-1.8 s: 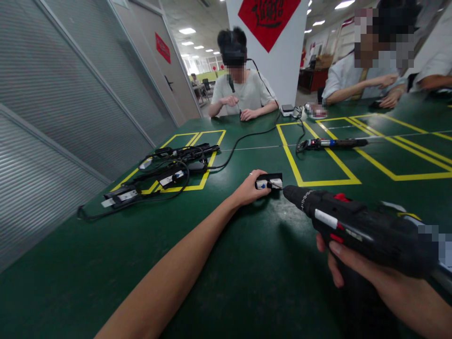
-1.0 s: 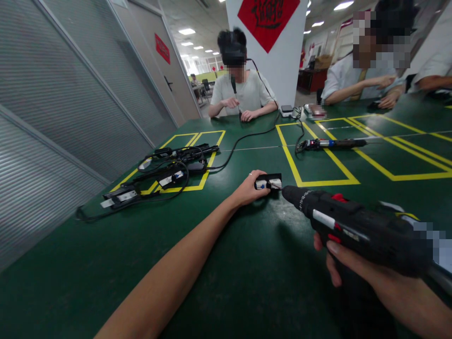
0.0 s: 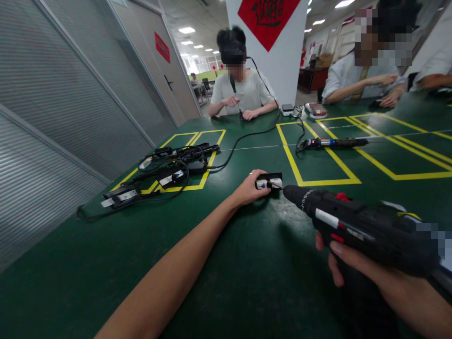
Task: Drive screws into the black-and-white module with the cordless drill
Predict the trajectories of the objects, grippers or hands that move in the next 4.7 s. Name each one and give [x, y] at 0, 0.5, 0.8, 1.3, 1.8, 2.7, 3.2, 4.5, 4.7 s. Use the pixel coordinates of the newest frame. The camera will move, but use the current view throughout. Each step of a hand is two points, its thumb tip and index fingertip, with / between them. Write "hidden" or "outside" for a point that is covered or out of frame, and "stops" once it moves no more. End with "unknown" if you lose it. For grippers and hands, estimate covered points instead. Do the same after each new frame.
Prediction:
right hand: [329, 240]/[321, 247] [330, 240]/[321, 250] [328, 240]/[319, 245] [330, 239]/[321, 246] [332, 240]/[323, 253] [326, 240]/[317, 232] [330, 243]/[325, 258] [322, 239]/[319, 211] [325, 240]/[319, 234]

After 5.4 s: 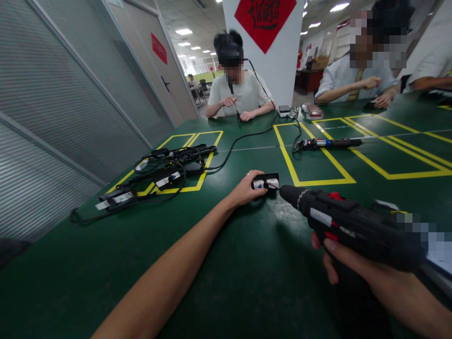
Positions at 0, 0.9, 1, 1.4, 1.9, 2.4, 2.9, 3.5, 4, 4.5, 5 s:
right hand: [326, 238]/[319, 249] [323, 237]/[320, 243] [321, 237]/[318, 244] [319, 240]/[317, 244] [329, 239]/[322, 246] [327, 240]/[318, 255] [327, 240]/[319, 255] [328, 239]/[324, 256] [319, 235]/[308, 236] [327, 240]/[323, 246] [327, 238]/[319, 248]

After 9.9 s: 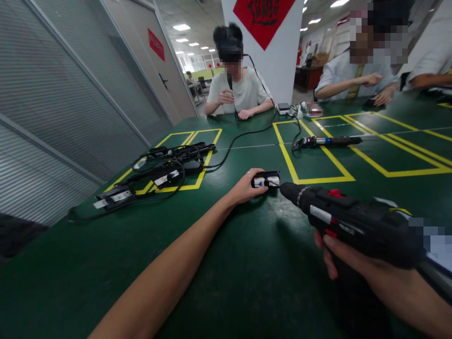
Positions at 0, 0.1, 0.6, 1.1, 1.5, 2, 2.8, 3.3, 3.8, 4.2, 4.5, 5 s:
black and red cordless drill: [353, 227] [353, 227] [353, 228] [354, 227] [354, 226] [354, 227] [353, 226] [353, 226] [353, 233] [351, 242] [350, 239] [348, 233]
right hand: [326, 238]/[318, 249] [325, 236]/[317, 248] [325, 237]/[318, 249] [324, 234]/[321, 241] [327, 237]/[319, 250] [325, 235]/[320, 243] [326, 236]/[319, 247] [327, 235]/[319, 241] [330, 241]/[323, 249] [321, 257]/[318, 252] [319, 252]/[320, 254] [324, 241]/[321, 253]

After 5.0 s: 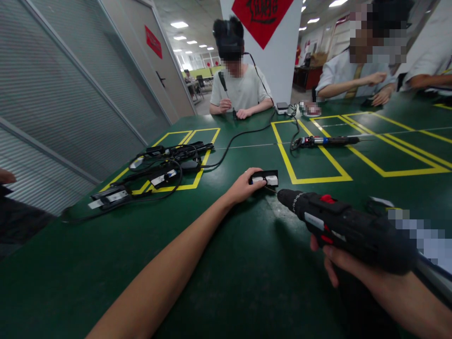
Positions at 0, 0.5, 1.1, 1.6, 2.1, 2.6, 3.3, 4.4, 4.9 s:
right hand: [322, 241]/[319, 253] [320, 243]/[315, 248] [320, 242]/[317, 243] [317, 241]/[317, 251] unknown

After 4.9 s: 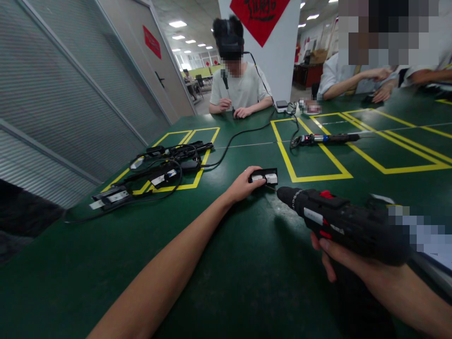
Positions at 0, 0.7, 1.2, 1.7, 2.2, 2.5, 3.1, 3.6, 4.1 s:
right hand: [316, 239]/[315, 243] [314, 241]/[313, 243] [317, 240]/[313, 245] [314, 239]/[313, 241] [318, 239]/[319, 250] [315, 238]/[317, 251] [314, 239]/[312, 242] [320, 237]/[318, 247] [316, 238]/[309, 221]

